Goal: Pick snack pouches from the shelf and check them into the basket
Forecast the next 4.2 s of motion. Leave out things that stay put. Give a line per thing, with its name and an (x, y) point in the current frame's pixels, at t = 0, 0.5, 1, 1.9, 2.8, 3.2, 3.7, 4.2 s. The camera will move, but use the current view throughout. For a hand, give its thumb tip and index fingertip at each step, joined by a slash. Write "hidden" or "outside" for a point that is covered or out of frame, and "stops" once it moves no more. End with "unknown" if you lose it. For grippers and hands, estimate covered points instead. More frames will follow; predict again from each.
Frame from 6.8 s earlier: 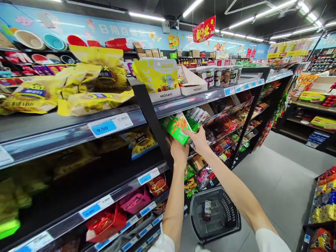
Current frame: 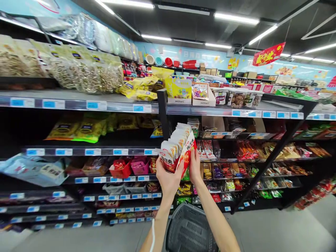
red display box of white snack pouches: (177, 149) (181, 134) (184, 131) (182, 124) (184, 123) (182, 120) (180, 120) (179, 123)
left hand: (183, 160)/(167, 153) (186, 142)/(171, 131) (185, 139)/(175, 128) (185, 130)/(174, 120) (188, 127)/(180, 116) (185, 119)/(176, 115) (183, 121)/(171, 116) (184, 127)/(174, 119)
right hand: (194, 150)/(192, 145) (182, 135)/(178, 136) (185, 132)/(182, 135) (184, 134)/(182, 133) (184, 133)/(184, 128) (186, 134)/(184, 133) (187, 138)/(184, 131) (186, 141)/(184, 133)

